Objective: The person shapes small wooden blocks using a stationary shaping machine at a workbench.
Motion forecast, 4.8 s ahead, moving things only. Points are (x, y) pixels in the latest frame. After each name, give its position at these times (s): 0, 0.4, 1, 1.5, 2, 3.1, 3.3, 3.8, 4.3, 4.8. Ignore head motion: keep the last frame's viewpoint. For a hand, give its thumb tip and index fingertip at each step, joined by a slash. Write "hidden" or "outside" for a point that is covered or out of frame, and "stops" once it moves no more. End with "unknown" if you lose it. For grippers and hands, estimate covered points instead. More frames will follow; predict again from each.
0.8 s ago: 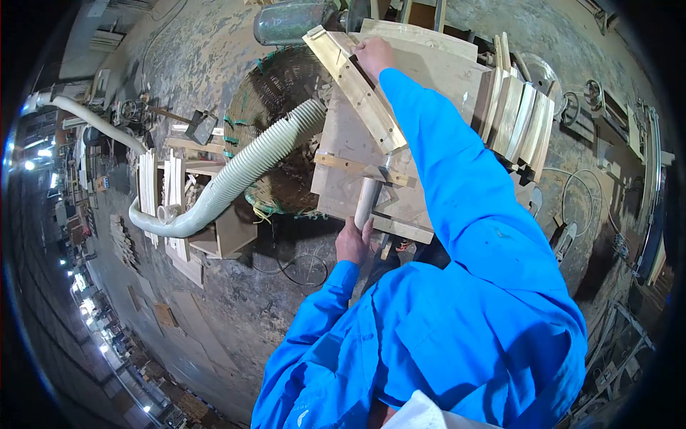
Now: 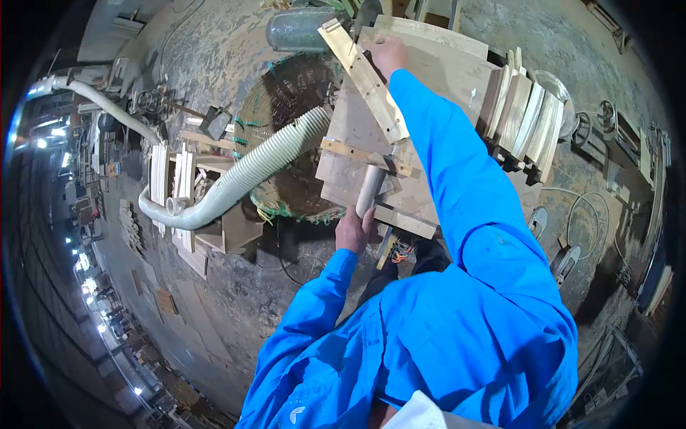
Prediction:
sliding wooden jig table with handle and angled fence: (405, 129) (405, 152) (405, 163) (411, 144) (416, 144) (402, 146) (403, 144) (397, 142) (399, 133) (407, 113)
small wooden block: (368, 54) (431, 86) (272, 186) hidden hidden hidden hidden hidden hidden hidden
wooden slat block: hidden hidden hidden (496, 132) (496, 118) (384, 91) (368, 80) (361, 65) (364, 56) (374, 38)
left hand: (372, 208)/(357, 214) (377, 219)/(363, 223) (382, 239)/(371, 238) (374, 222)/(363, 225) (365, 218)/(352, 221) (364, 226)/(349, 230) (363, 227)/(350, 228) (362, 226)/(351, 225) (362, 219)/(351, 220) (370, 194)/(357, 198)
right hand: (367, 43)/(372, 44) (430, 79)/(425, 76) (271, 195)/(270, 180) (463, 179)/(474, 166) (482, 143)/(501, 134) (390, 117)/(395, 101) (377, 99)/(382, 90) (374, 81)/(373, 77) (378, 72)/(374, 69) (384, 49)/(380, 47)

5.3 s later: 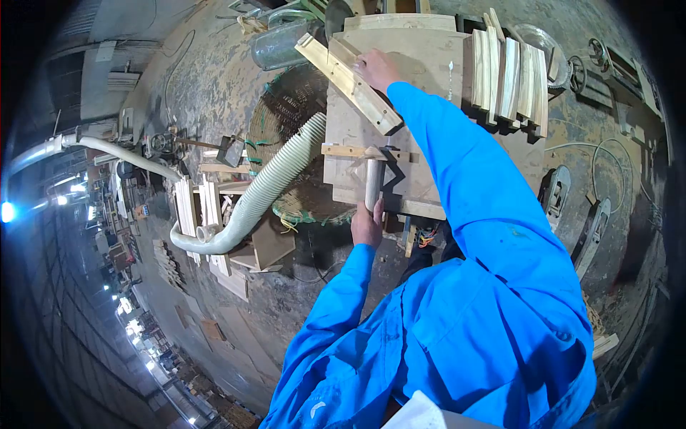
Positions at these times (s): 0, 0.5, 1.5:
sliding wooden jig table with handle and angled fence: (397, 116) (393, 135) (400, 119)
wooden slat block: (346, 53) (341, 74) (349, 56)
left hand: (380, 202)/(369, 205) (376, 224)/(368, 225) (382, 202)/(372, 204)
right hand: (361, 64)/(357, 63) (357, 83)/(354, 81) (359, 65)/(359, 65)

